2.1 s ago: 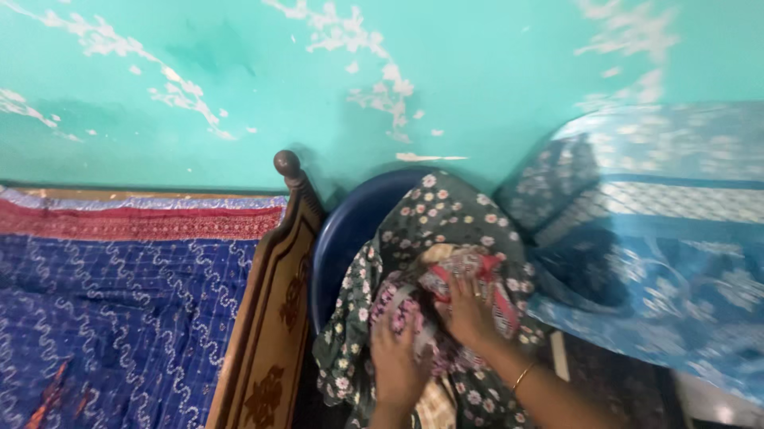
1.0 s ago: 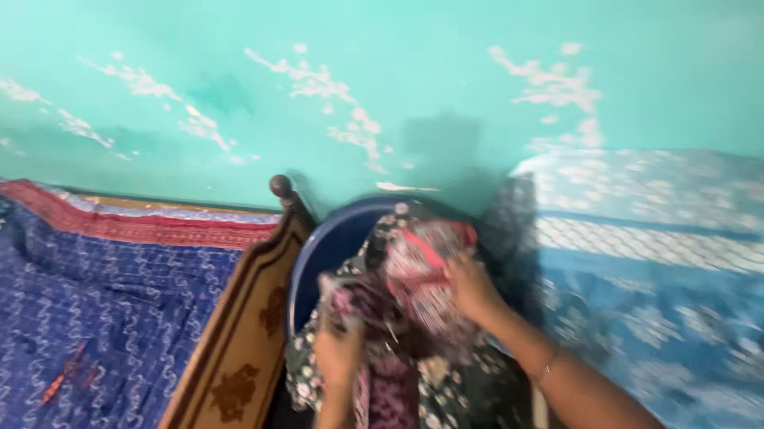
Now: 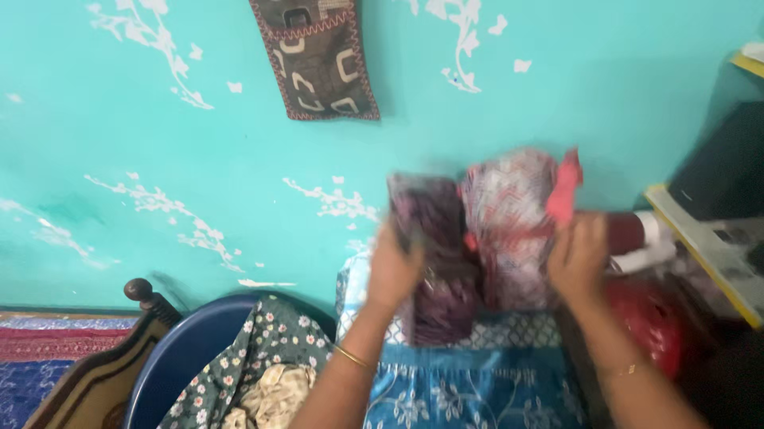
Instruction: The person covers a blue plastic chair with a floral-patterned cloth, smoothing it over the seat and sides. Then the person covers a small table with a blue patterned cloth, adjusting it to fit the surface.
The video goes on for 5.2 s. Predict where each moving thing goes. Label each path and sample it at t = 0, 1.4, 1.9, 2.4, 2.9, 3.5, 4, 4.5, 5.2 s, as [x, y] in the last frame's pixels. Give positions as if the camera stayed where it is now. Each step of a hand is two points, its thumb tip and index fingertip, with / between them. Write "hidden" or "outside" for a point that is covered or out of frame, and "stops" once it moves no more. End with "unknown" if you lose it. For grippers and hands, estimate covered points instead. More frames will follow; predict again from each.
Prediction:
purple patterned bag: [434, 256] [388, 277] hidden hidden hidden hidden hidden hidden hidden
beige checked cloth: [272, 399] [272, 399] [272, 383] [278, 389] [230, 425] outside outside hidden hidden
left hand: [420, 232]/[397, 208] [212, 403]/[169, 378] [258, 356]/[235, 336] [268, 362]/[246, 345] [206, 388]/[178, 392] outside outside unknown
right hand: [562, 226]/[568, 218] [245, 365]/[246, 331] [278, 336]/[278, 333] [305, 341]/[296, 339] [203, 376]/[207, 377] outside outside outside unknown

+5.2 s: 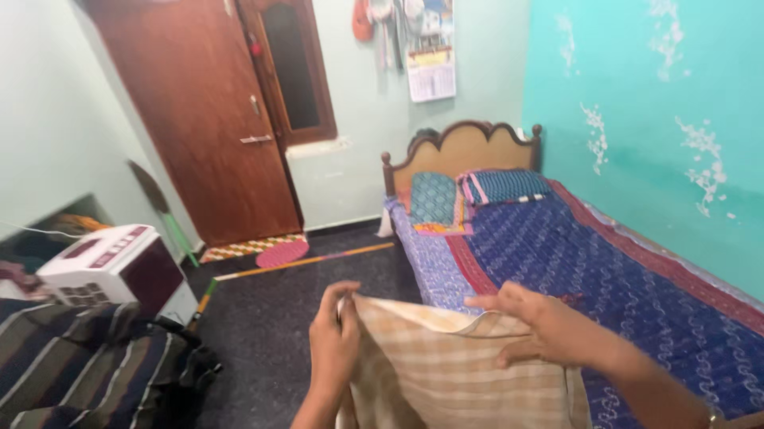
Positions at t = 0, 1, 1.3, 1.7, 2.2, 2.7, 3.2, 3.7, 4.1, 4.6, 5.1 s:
beige checked cloth: [460, 372] [345, 191] [341, 177] [349, 156] [352, 127] [363, 145] [381, 76] [391, 131] stops
left hand: [349, 304]/[356, 292] [338, 163]/[344, 168] [325, 150]/[321, 148] [350, 174]/[352, 179] [350, 157]/[354, 164] [338, 138]/[341, 153] [339, 96]/[340, 95] [381, 145]/[374, 150] [387, 127]/[388, 121] [389, 132]/[395, 123] [396, 140]/[407, 132]
right hand: [498, 353]/[475, 301] [352, 180]/[359, 179] [353, 155]/[356, 158] [343, 115]/[343, 124] [348, 86]/[348, 92] [382, 95]/[383, 98] [439, 51]/[440, 44] [468, 121]/[469, 124] [441, 121]/[446, 122] [416, 135]/[423, 132] [412, 155]/[423, 153]

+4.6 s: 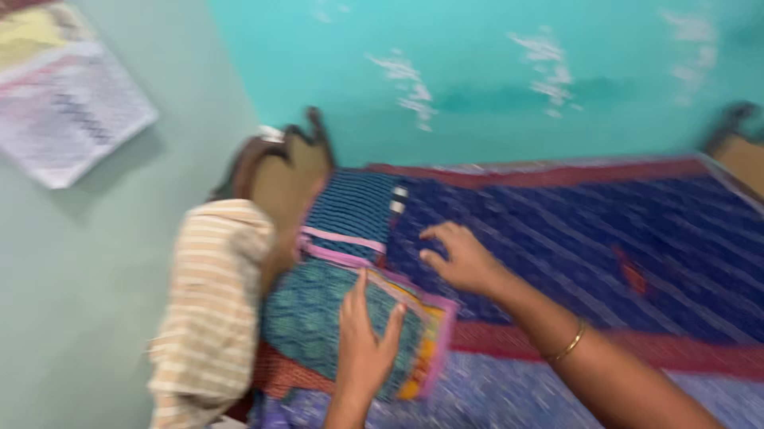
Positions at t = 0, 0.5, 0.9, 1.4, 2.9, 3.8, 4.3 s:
left hand: [402, 309]/[360, 271] [684, 329]/[640, 280] outside outside outside outside outside
right hand: [425, 256]/[423, 236] [763, 325]/[761, 294] outside outside outside outside outside

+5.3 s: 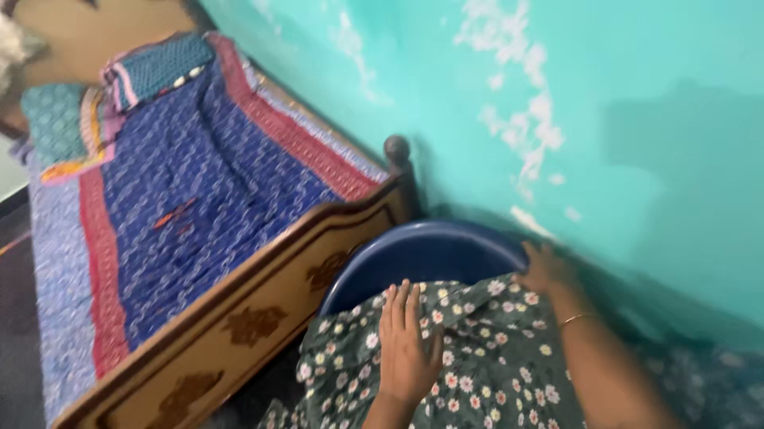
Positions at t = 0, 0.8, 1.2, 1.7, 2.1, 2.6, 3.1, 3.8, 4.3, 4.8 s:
green floral cloth: [454, 363] outside outside outside outside outside outside outside outside outside
round blue plastic chair: [424, 262] [279, 373] [191, 407] outside outside outside outside outside outside outside
left hand: [436, 329]/[412, 287] outside/[317, 410] outside outside outside outside outside outside outside outside
right hand: [515, 281]/[527, 239] [383, 373]/[405, 360] [265, 397]/[259, 367] [220, 425]/[205, 378] outside outside outside outside outside outside

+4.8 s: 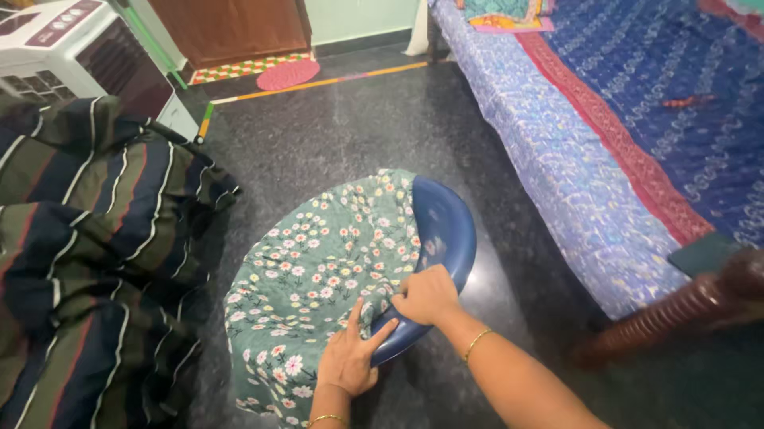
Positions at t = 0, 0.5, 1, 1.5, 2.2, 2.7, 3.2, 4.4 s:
green floral cloth: [320, 284] [299, 188] [283, 146] [281, 112] [289, 75] [283, 70] [284, 60] [300, 43]
round blue plastic chair: [442, 244] [396, 161] [371, 114] [364, 81] [360, 36] [343, 21] [326, 11] [316, 5]
left hand: [369, 365]/[396, 322] [333, 273]/[354, 238] [312, 217]/[329, 185] [320, 175]/[333, 143] [341, 120]/[337, 95] [352, 104]/[343, 81] [358, 75]/[340, 58] [350, 10]/[349, 8]
right hand: [396, 298]/[406, 298] [354, 215]/[365, 219] [329, 166]/[341, 171] [336, 127]/[343, 131] [343, 76]/[350, 81] [343, 53]/[347, 57] [340, 37]/[343, 40] [337, 32]/[338, 35]

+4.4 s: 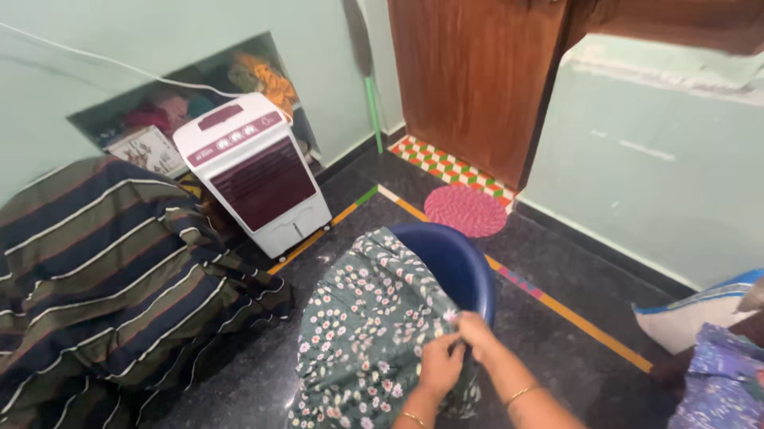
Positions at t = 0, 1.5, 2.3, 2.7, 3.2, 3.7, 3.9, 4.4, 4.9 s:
green floral cloth: [364, 334] hidden hidden hidden hidden hidden hidden outside outside

